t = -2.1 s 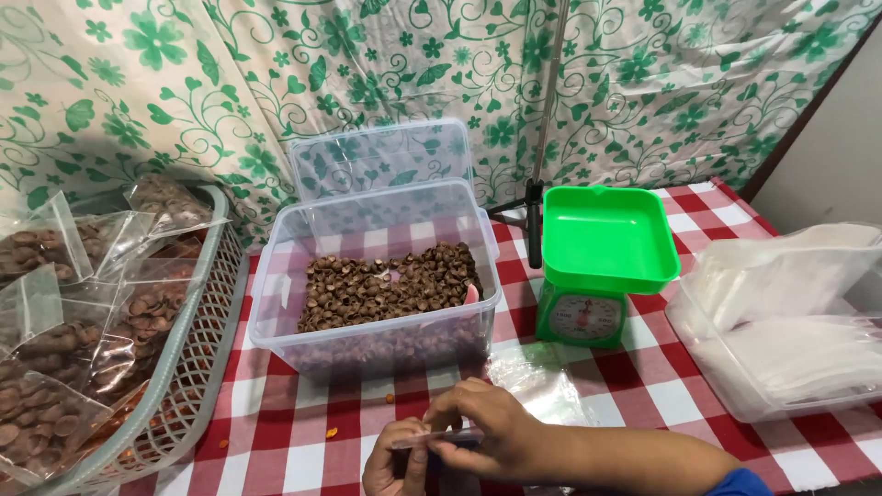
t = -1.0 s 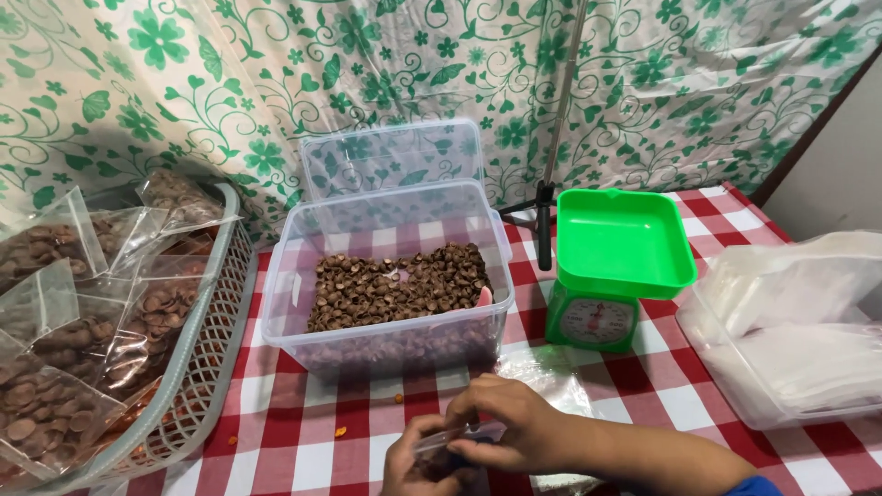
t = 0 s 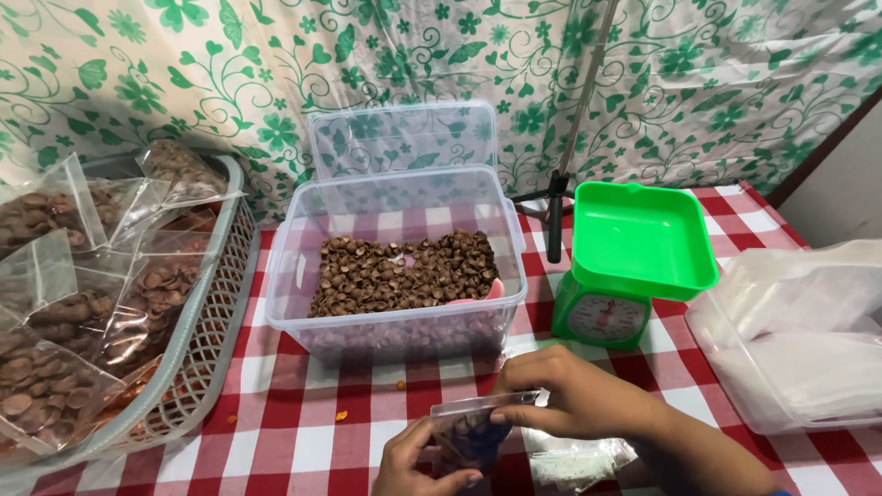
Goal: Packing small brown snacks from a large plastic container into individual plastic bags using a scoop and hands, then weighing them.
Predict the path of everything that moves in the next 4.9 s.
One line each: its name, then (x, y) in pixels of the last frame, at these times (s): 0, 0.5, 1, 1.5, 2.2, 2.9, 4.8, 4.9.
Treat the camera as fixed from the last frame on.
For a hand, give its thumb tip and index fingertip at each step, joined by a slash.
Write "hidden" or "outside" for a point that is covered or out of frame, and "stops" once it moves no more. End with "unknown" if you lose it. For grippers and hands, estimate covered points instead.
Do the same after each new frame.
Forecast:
small clear bag of brown snacks: (475, 433) (484, 447) (299, 418) (284, 410) stops
left hand: (482, 474)/(461, 417) outside/(442, 445) (281, 446)/(228, 422) (262, 425)/(199, 411) (521, 488)/(522, 419) (514, 407)/(504, 367) unknown
right hand: (490, 422)/(498, 412) (478, 446)/(488, 443) (453, 417)/(426, 362) (537, 387)/(511, 334) (558, 371)/(535, 346) (549, 370)/(541, 357) unknown

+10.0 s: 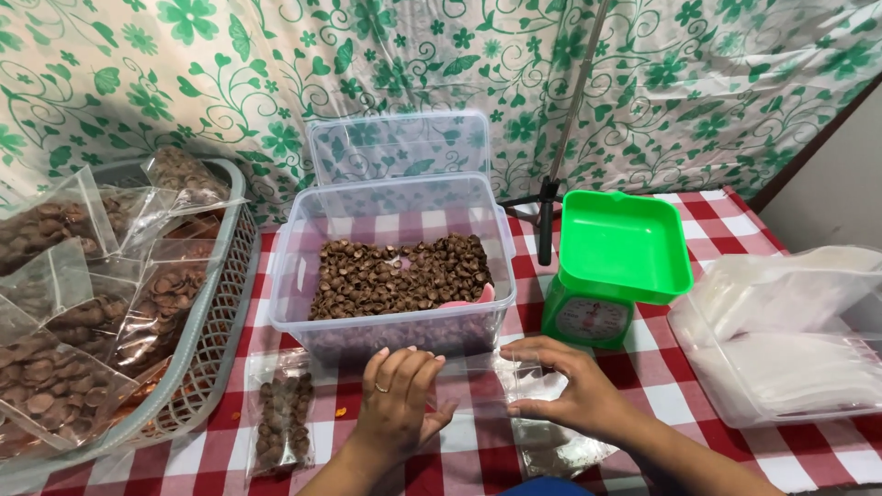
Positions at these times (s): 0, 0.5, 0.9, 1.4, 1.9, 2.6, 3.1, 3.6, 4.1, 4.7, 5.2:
left hand: (455, 398)/(439, 362) (445, 386)/(440, 360) (446, 386)/(443, 360) (450, 397)/(447, 371) (402, 406)/(388, 379) (405, 402)/(393, 375) (406, 402)/(394, 389) (398, 401)/(391, 399) (400, 401)/(400, 396) (399, 405)/(392, 416) (399, 397)/(406, 389)
right hand: (508, 414)/(500, 358) (510, 395)/(512, 353) (533, 377)/(523, 361) (532, 394)/(504, 378) (517, 408)/(507, 375) (512, 406)/(502, 372) (513, 411)/(503, 378) stops

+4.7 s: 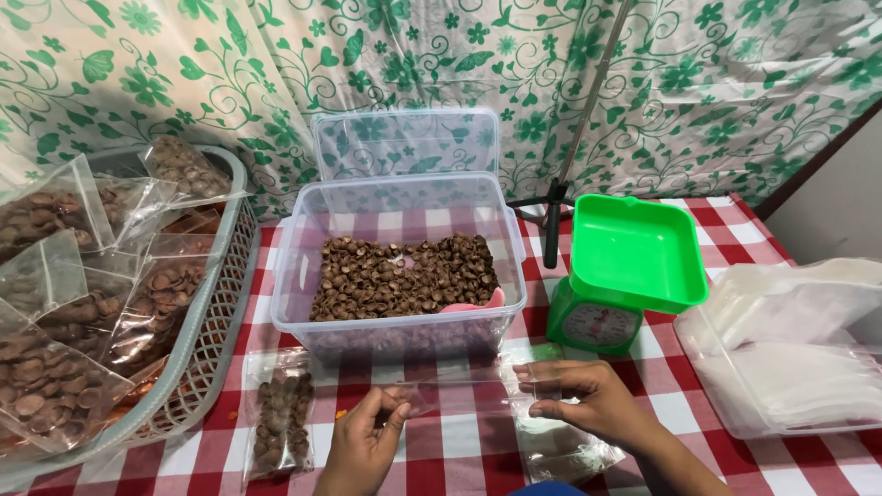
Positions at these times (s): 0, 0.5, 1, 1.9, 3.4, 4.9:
small clear zip bag: (459, 394) (462, 394) (463, 393) (459, 395) (472, 387) (436, 397)
left hand: (403, 409)/(396, 420) (404, 402)/(411, 392) (403, 400)/(411, 399) (392, 393)/(395, 399) (401, 403)/(406, 384) (510, 417)/(502, 370)
right hand: (530, 415)/(518, 383) (526, 417)/(516, 385) (530, 415)/(518, 383) (522, 417)/(511, 384) (535, 415)/(525, 383) (508, 419)/(505, 393)

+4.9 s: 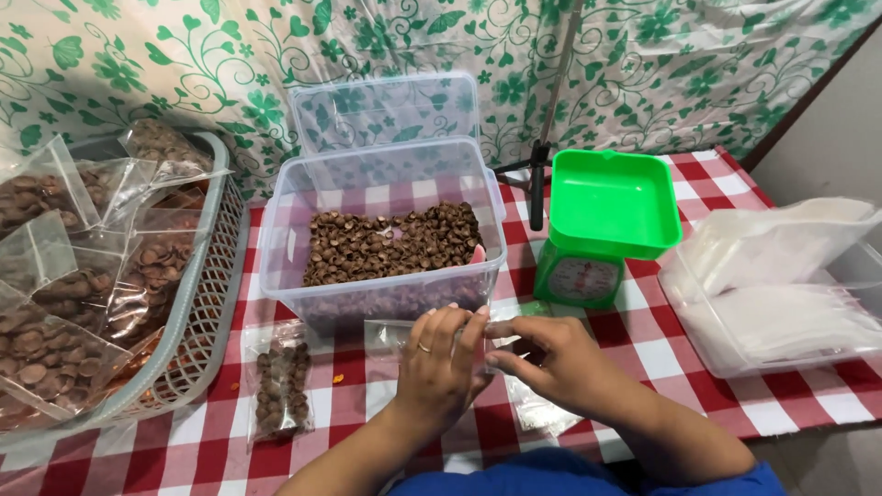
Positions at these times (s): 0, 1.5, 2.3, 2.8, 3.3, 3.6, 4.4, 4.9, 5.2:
small clear zip bag: (420, 344) (255, 239) (259, 229) (209, 333) (283, 180) (366, 195) (366, 205) stops
pink plastic scoop: (477, 255) (444, 262) (410, 244) (385, 230) (428, 165) (449, 135) (409, 131) (407, 126) (396, 123)
left hand: (492, 358)/(481, 315) (289, 249)/(192, 202) (292, 239)/(220, 191) (243, 348)/(106, 338) (334, 194)/(271, 135) (397, 211)/(373, 149) (400, 200)/(372, 154) (408, 199)/(375, 155) (406, 195)/(372, 152)
right hand: (489, 360)/(486, 337) (463, 259)/(460, 251) (396, 256)/(406, 264) (403, 212)/(411, 225) (456, 156)/(469, 171) (475, 130)/(496, 143) (435, 102)/(453, 113) (423, 88)/(429, 100) (395, 119)/(405, 92)

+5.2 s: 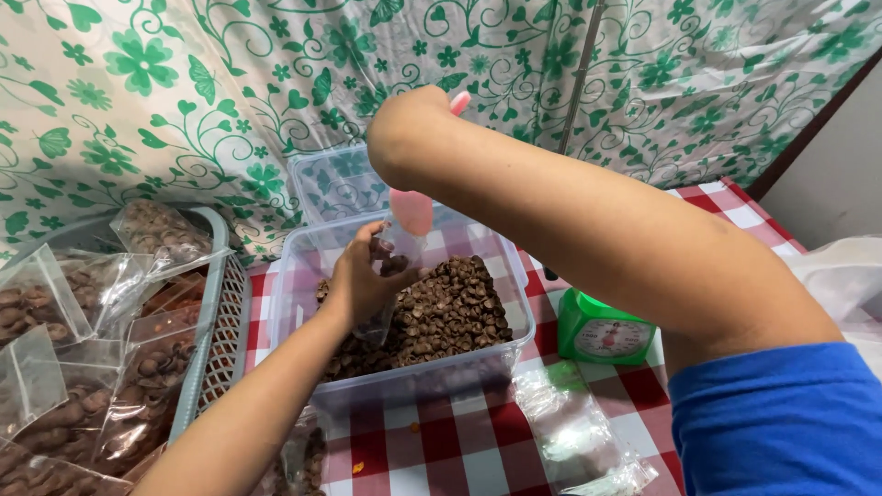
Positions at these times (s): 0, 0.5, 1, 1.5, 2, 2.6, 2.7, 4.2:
small clear zip bag: (383, 287) (344, 289) (320, 319) (315, 317) (301, 310) (326, 295) (331, 299) (386, 289)
pink plastic scoop: (412, 204) (393, 169) (408, 281) (400, 297) (389, 316) (439, 250) (446, 239) (420, 117)
left hand: (423, 271)/(383, 224) (375, 271)/(328, 228) (345, 304)/(293, 267) (337, 301)/(277, 262) (312, 289)/(248, 253) (360, 277)/(306, 224) (369, 279)/(326, 226) (431, 268)/(390, 222)
right hand: (411, 201)/(418, 168) (435, 145)/(439, 154) (411, 273)/(420, 268) (398, 324)/(399, 325) (414, 289)/(409, 289) (475, 228)/(470, 229) (484, 214)/(479, 218) (403, 181)/(392, 174)

